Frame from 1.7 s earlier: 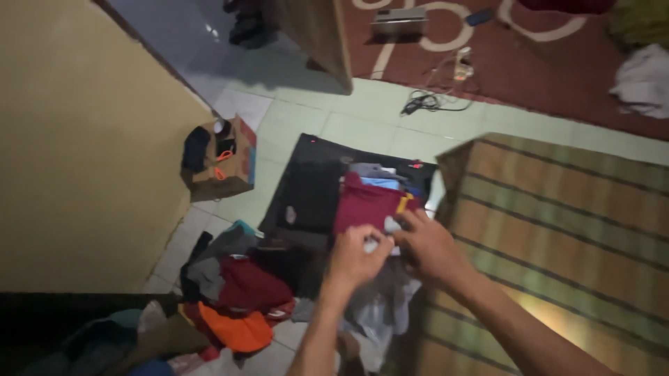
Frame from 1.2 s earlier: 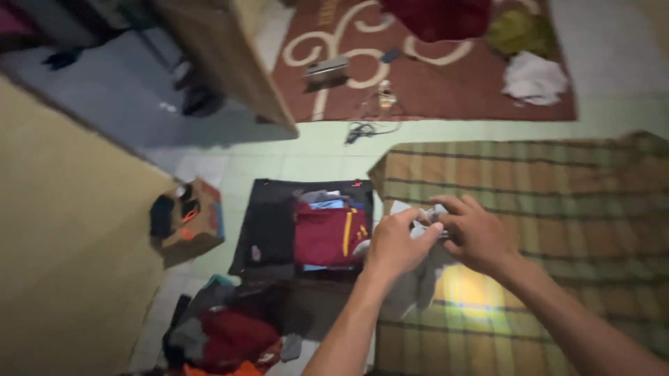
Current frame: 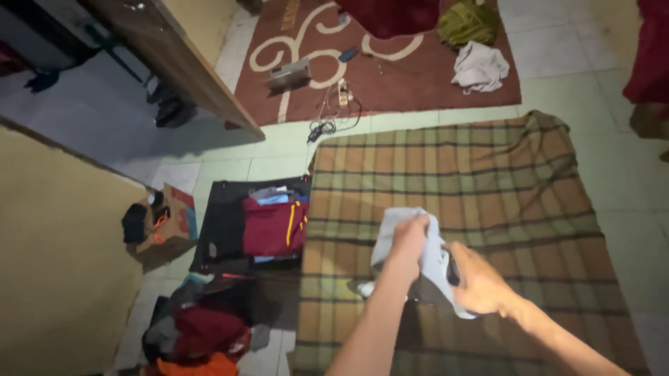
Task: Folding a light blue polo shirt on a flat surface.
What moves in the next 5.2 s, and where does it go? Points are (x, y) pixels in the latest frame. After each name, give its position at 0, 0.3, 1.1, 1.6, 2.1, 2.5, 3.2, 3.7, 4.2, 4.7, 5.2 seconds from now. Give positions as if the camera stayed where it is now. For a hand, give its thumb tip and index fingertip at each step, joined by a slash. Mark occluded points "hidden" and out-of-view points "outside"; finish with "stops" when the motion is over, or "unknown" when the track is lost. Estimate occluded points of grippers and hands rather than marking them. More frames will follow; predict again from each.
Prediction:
light blue polo shirt: (429, 263) (450, 254) (453, 176) (484, 121) (517, 118) (498, 141) (455, 199) (461, 178) (466, 231) (442, 262) (452, 238)
left hand: (426, 219)/(430, 223) (422, 201)/(423, 199) (454, 143)/(449, 126) (452, 144)/(384, 106) (497, 134)/(487, 112) (464, 189)/(442, 168) (436, 128)/(444, 131) (446, 202)/(413, 168) (451, 228)/(456, 232) (414, 223)/(434, 224) (476, 257)/(479, 264)
right hand: (443, 292)/(442, 250) (485, 237)/(485, 231) (468, 184)/(458, 159) (538, 47)/(514, 29) outside (572, 24)/(562, 1) (457, 164)/(472, 129) (497, 121)/(483, 122) (489, 192)/(477, 194) (472, 254)/(474, 262) (474, 199)/(453, 213)

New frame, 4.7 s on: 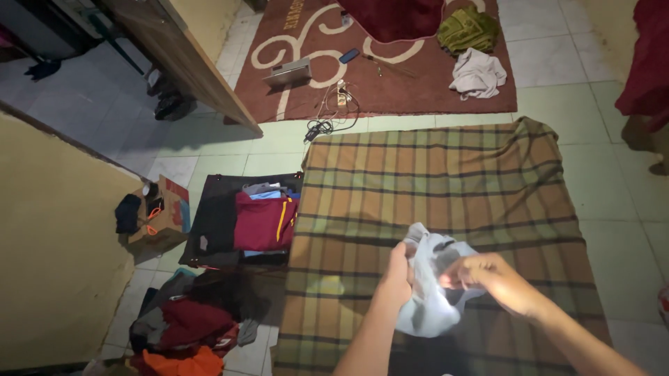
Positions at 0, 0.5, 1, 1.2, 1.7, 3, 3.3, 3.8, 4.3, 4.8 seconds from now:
light blue polo shirt: (434, 284) (445, 261) (439, 274) (431, 266) (449, 262) (453, 267) (449, 275) (447, 278) (452, 280) (449, 283)
left hand: (409, 243)/(428, 245) (467, 282)/(470, 289) (435, 259)/(439, 253) (457, 264)/(457, 252) (419, 262)/(373, 246) (440, 245)/(432, 236) (443, 250)/(439, 245) (441, 261)/(425, 251) (455, 260)/(449, 250) (441, 251)/(442, 240)
right hand: (463, 279)/(464, 287) (469, 223)/(448, 235) (460, 247)/(452, 247) (462, 227)/(451, 228) (481, 215)/(471, 212) (465, 265)/(467, 263) (452, 241)/(444, 237) (459, 251)/(458, 242) (460, 247)/(456, 251) (454, 267)/(449, 267)

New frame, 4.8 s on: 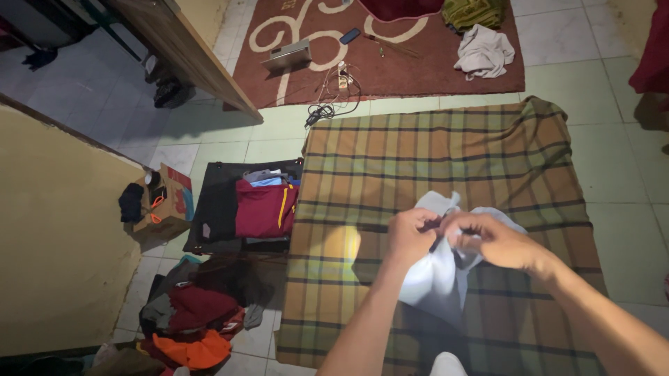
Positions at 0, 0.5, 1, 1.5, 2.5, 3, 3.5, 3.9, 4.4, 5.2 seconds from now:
left hand: (436, 229)/(437, 218) (441, 226)/(446, 218) (438, 224)/(439, 213) (449, 213)/(444, 201) (465, 224)/(468, 215) (476, 232)/(474, 224) (465, 234)/(462, 229) (459, 224)/(452, 214) (459, 223)/(448, 213) (457, 244)/(454, 230)
right hand: (449, 245)/(444, 245) (454, 223)/(449, 222) (467, 220)/(461, 222) (479, 240)/(479, 229) (485, 205)/(487, 201) (476, 205)/(482, 198) (478, 226)/(493, 221) (464, 222)/(465, 228) (460, 222)/(458, 229) (469, 237)/(462, 242)

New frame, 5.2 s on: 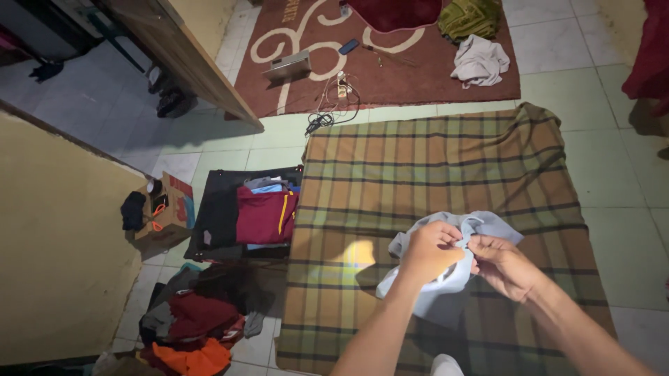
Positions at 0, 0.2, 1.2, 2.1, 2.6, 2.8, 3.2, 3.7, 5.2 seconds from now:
left hand: (460, 250)/(457, 236) (469, 248)/(463, 235) (454, 240)/(447, 243) (458, 237)/(452, 233) (455, 237)/(457, 228) (452, 237)/(457, 226) (459, 240)/(454, 236) (447, 251)/(446, 241) (454, 246)/(452, 244)
right hand: (472, 243)/(465, 249) (477, 239)/(464, 242) (463, 233)/(458, 239) (473, 237)/(466, 240) (470, 233)/(464, 242) (470, 233)/(462, 239) (464, 236)/(460, 242) (476, 221)/(468, 221) (454, 243)/(451, 242)

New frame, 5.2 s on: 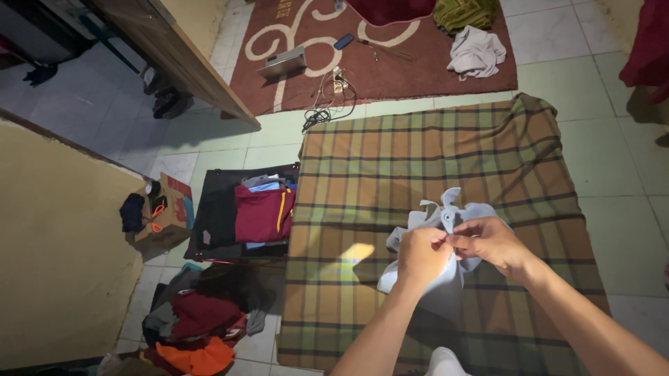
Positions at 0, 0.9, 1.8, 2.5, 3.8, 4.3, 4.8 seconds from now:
light blue polo shirt: (444, 266) (446, 263) (447, 265) (447, 264) (444, 236) (450, 225) (468, 220)
left hand: (450, 241)/(449, 240) (449, 239)/(448, 236) (465, 234)/(453, 240) (450, 241)/(445, 242) (417, 256)/(414, 257) (452, 221)/(444, 203) (439, 263)/(431, 259)
right hand: (451, 239)/(449, 238) (464, 233)/(459, 234) (460, 240)/(459, 236) (461, 244)/(474, 237) (472, 195)/(469, 186) (476, 221)/(467, 192) (494, 162)/(492, 159)

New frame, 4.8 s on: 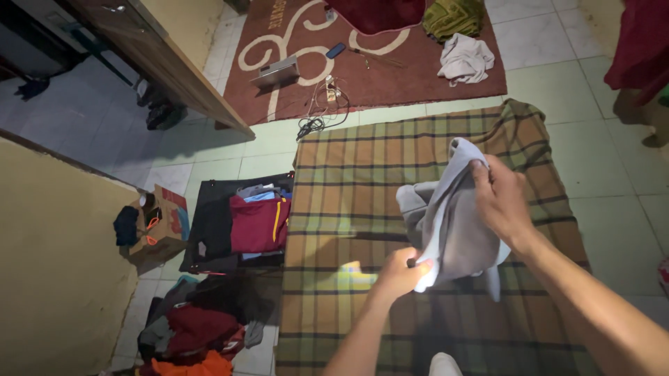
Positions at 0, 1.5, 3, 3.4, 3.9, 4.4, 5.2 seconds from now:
light blue polo shirt: (455, 219) (453, 204) (370, 123) (389, 199) (401, 236) (403, 245) (399, 240)
left hand: (430, 263)/(422, 260) (372, 209)/(372, 200) (304, 184)/(301, 166) (334, 288)/(336, 281) (344, 346)/(348, 344) (358, 367)/(356, 344) (352, 253)/(348, 234)
right hand: (474, 162)/(473, 159) (489, 170)/(483, 153) (460, 131)/(455, 141) (475, 283)/(459, 265) (493, 346)/(475, 331) (496, 369)/(489, 356) (438, 238)/(436, 221)

